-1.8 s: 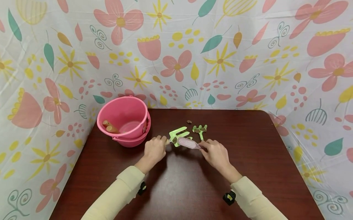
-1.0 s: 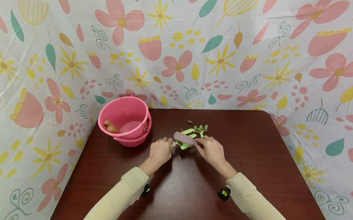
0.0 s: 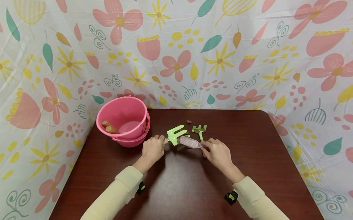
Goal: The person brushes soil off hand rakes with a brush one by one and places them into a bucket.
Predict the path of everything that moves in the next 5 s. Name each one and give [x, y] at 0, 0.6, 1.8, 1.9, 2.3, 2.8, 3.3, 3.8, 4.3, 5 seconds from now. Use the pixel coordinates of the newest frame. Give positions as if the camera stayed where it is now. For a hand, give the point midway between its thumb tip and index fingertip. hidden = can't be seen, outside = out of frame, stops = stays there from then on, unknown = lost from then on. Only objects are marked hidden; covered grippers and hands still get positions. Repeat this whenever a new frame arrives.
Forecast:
pink cleaning brush: [194, 144] [190, 142] [195, 143] [196, 143] [189, 144] [193, 143] [195, 144] [200, 143] [201, 142] [199, 136]
left hand: [167, 143] [168, 144] [165, 144] [164, 144] [167, 145] [165, 145] [164, 146] [163, 147] [164, 147] [173, 150]
right hand: [207, 146] [204, 144] [208, 146] [208, 146] [203, 146] [207, 146] [209, 146] [214, 146] [215, 145] [212, 141]

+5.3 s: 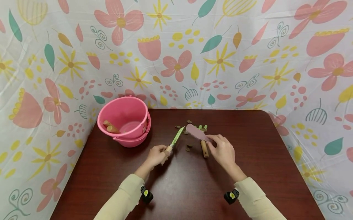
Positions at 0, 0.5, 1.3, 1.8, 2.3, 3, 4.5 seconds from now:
pink cleaning brush: [200, 134] [197, 135] [187, 142] [191, 140] [196, 135] [195, 135] [198, 132]
left hand: [175, 152] [179, 151] [183, 151] [184, 153] [184, 155] [183, 154] [181, 157]
right hand: [213, 139] [210, 140] [200, 145] [203, 144] [208, 139] [207, 140] [211, 137]

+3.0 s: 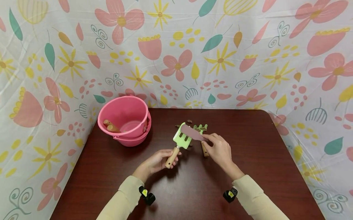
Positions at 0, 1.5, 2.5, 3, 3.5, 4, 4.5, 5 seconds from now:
green three-pronged hand fork with wooden handle: [180, 144] [179, 147] [167, 140] [167, 136] [163, 133] [153, 120] [142, 110] [129, 105]
pink cleaning brush: [195, 134] [199, 132] [206, 135] [208, 136] stops
left hand: [183, 154] [181, 157] [168, 149] [165, 144] [160, 137] [150, 123] [139, 113] [127, 106]
right hand: [208, 139] [211, 137] [219, 140] [222, 140] stops

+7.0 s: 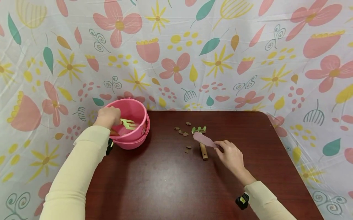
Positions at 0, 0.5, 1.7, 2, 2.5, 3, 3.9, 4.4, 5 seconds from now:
green three-pronged hand fork with wooden handle: [124, 122] [125, 128] [134, 124] stops
pink cleaning brush: [207, 141] [208, 141] [212, 138] [213, 138] [215, 137] [219, 136] [223, 135] stops
left hand: [124, 120] [126, 126] [133, 111] [143, 109] [161, 114] [176, 124] [195, 143] [203, 149] [211, 151]
right hand: [221, 146] [221, 146] [225, 144] [227, 143] [229, 142] [233, 142] [236, 141] stops

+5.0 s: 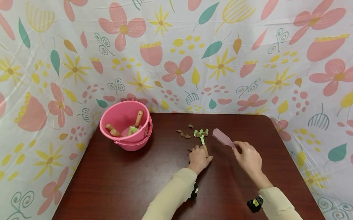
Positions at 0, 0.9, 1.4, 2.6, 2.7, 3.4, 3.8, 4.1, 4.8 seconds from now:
pink cleaning brush: [226, 139] [228, 140] [228, 141] [226, 141] [226, 141] [223, 140] [222, 139] [218, 137] [203, 137]
small green hand rake with wooden handle: [204, 144] [205, 146] [204, 149] [204, 149] [204, 149] [200, 147] [193, 146] [189, 145] [181, 145]
left hand: [212, 153] [203, 156] [202, 157] [205, 153] [205, 154] [201, 153] [193, 151] [188, 150] [179, 150]
right hand: [239, 146] [241, 146] [241, 147] [239, 147] [239, 147] [236, 146] [235, 145] [232, 143] [216, 142]

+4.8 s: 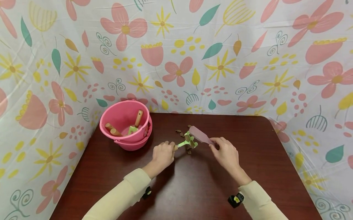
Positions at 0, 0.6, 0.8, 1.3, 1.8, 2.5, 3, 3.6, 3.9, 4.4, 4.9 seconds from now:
pink cleaning brush: [203, 137] [190, 138] [187, 138] [187, 139] [187, 137] [189, 140] [188, 138] [187, 135] [187, 136] [190, 139] [191, 140]
small green hand rake with wooden handle: [180, 145] [176, 143] [177, 144] [178, 143] [179, 142] [177, 140] [177, 140] [179, 141] [177, 140] [176, 138] [176, 137]
left hand: [178, 150] [174, 149] [175, 150] [177, 150] [177, 149] [175, 147] [175, 147] [178, 148] [176, 146] [174, 144] [174, 143]
right hand: [216, 142] [203, 143] [200, 144] [200, 143] [200, 143] [201, 146] [201, 144] [200, 141] [200, 141] [203, 145] [204, 145]

